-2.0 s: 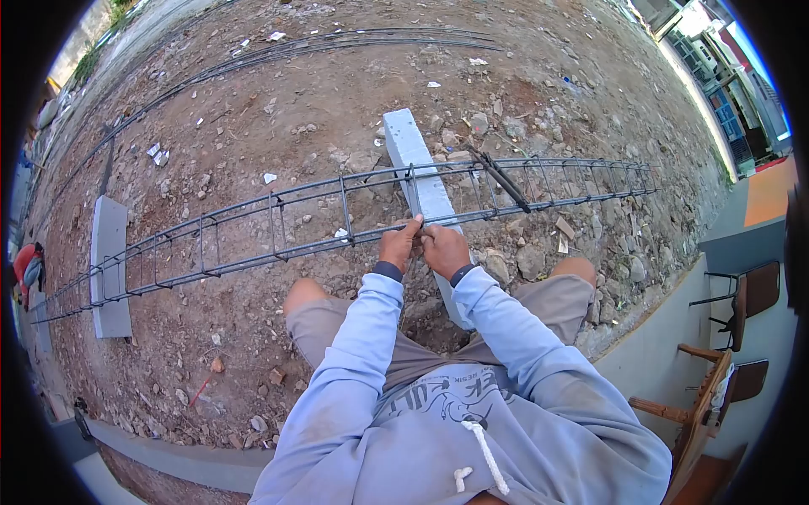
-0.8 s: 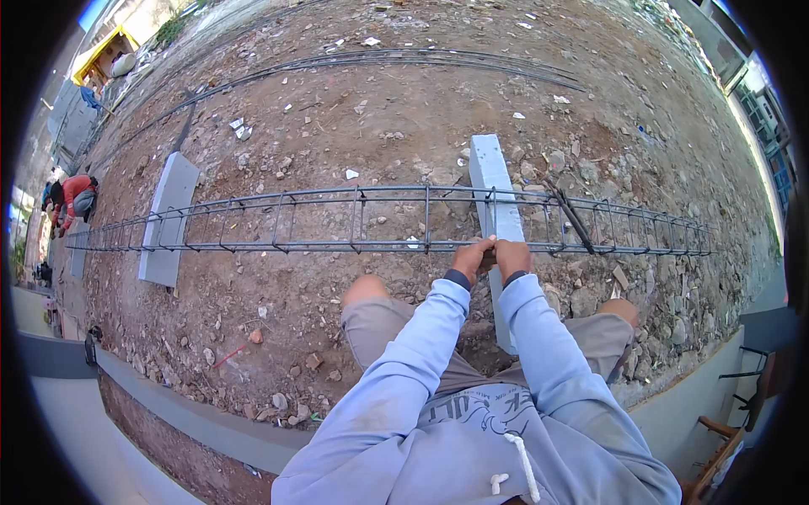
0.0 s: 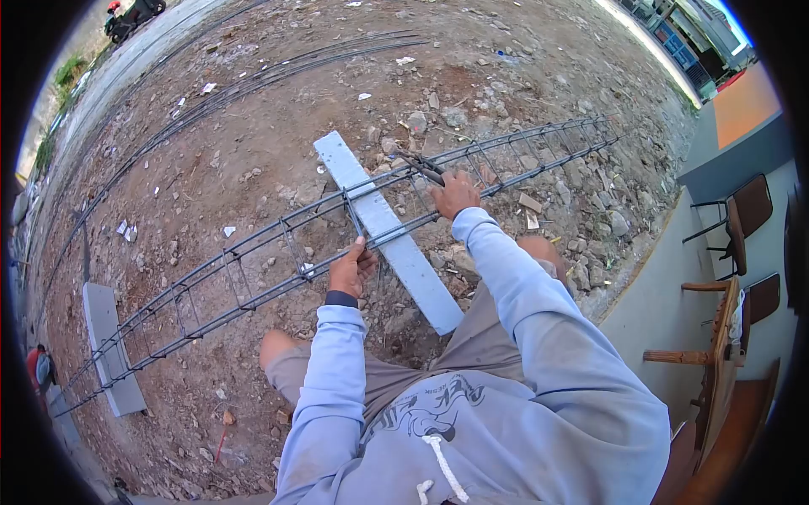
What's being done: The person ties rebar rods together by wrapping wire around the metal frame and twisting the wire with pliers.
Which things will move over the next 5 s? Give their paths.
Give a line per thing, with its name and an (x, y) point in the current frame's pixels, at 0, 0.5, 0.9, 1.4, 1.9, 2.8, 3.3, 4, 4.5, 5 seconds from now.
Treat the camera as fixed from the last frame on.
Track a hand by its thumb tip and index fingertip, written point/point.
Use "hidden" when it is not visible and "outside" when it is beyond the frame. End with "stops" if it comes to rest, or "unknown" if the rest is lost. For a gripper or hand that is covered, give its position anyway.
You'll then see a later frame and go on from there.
dark metal pliers: (423, 169) (428, 165) (419, 181) (402, 262) (400, 263) (403, 265) (397, 260) (402, 278) (398, 286) (412, 279)
left hand: (359, 238)/(364, 248) (362, 239)/(364, 248) (362, 240)/(366, 248) (362, 239)/(369, 244) (363, 239)/(369, 245) (362, 237)/(370, 246) (360, 238)/(370, 246) (388, 250)/(401, 261) (382, 250)/(398, 256) (389, 245)/(404, 260)
right hand: (435, 192)/(447, 180) (449, 182)/(453, 176) (423, 207)/(420, 203) (427, 295)/(409, 256) (423, 299)/(405, 261) (418, 297)/(406, 262) (412, 287)/(407, 263) (411, 317)/(428, 291) (416, 302)/(404, 323) (426, 310)/(442, 287)

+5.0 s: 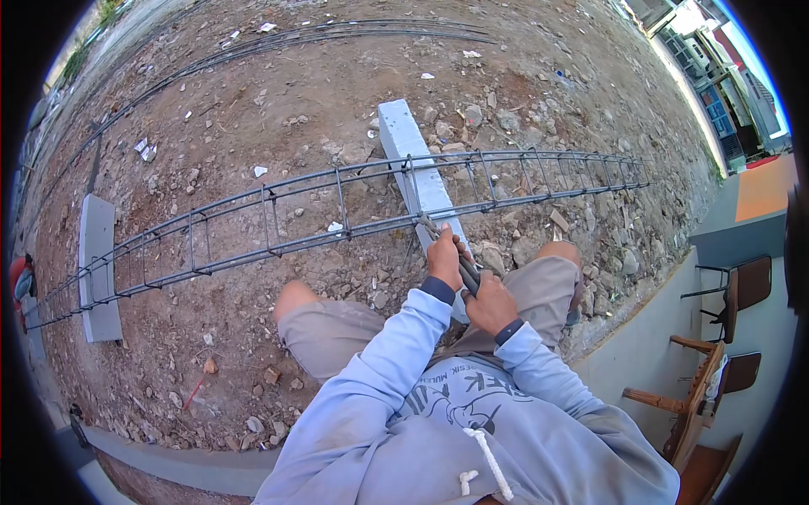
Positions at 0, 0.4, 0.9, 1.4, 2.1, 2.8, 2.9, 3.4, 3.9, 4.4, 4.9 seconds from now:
dark metal pliers: (459, 261) (456, 267) (462, 253) (451, 258) (457, 256) (440, 281) (430, 283) (433, 277) (437, 281) (474, 248) (489, 296)
left hand: (445, 223)/(456, 240) (444, 237)/(465, 239) (451, 228)/(464, 239) (461, 235)/(452, 257) (453, 231)/(461, 237) (446, 236)/(442, 243) (437, 240)/(439, 243) (441, 237)/(444, 254) (435, 242)/(432, 259) (452, 226)/(453, 235) (414, 363)/(426, 362)
right hand: (465, 294)/(484, 276) (469, 280)/(450, 306) (478, 286)/(493, 269) (456, 290)/(465, 295) (466, 297)/(486, 278) (436, 291)/(427, 304) (433, 291)/(422, 306) (426, 294)/(426, 306) (443, 295)/(428, 298) (474, 254)/(470, 273) (497, 324)/(501, 325)

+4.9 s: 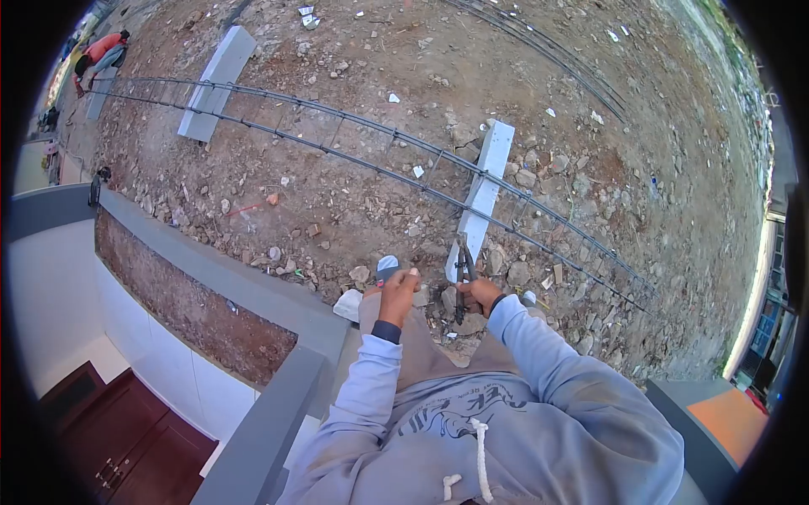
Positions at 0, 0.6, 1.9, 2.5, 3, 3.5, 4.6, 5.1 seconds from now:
dark metal pliers: (463, 271) (367, 228) (165, 77) (115, 154) (145, 89) (191, 58) (176, 40) (196, 21)
thin tie wire: hidden hidden hidden hidden hidden (249, 19) outside outside
left hand: (414, 271)/(418, 276) (247, 244)/(259, 247) (127, 89)/(139, 98) (110, 142)/(119, 140) (153, 77)/(157, 81) (194, 53)/(196, 56) (179, 34)/(183, 36) (176, 35)/(188, 33)
right hand: (456, 285)/(458, 288) (359, 247)/(364, 250) (157, 89)/(172, 79) (131, 81)/(143, 73) (208, 20)/(217, 21) (246, 23)/(249, 21) outside outside

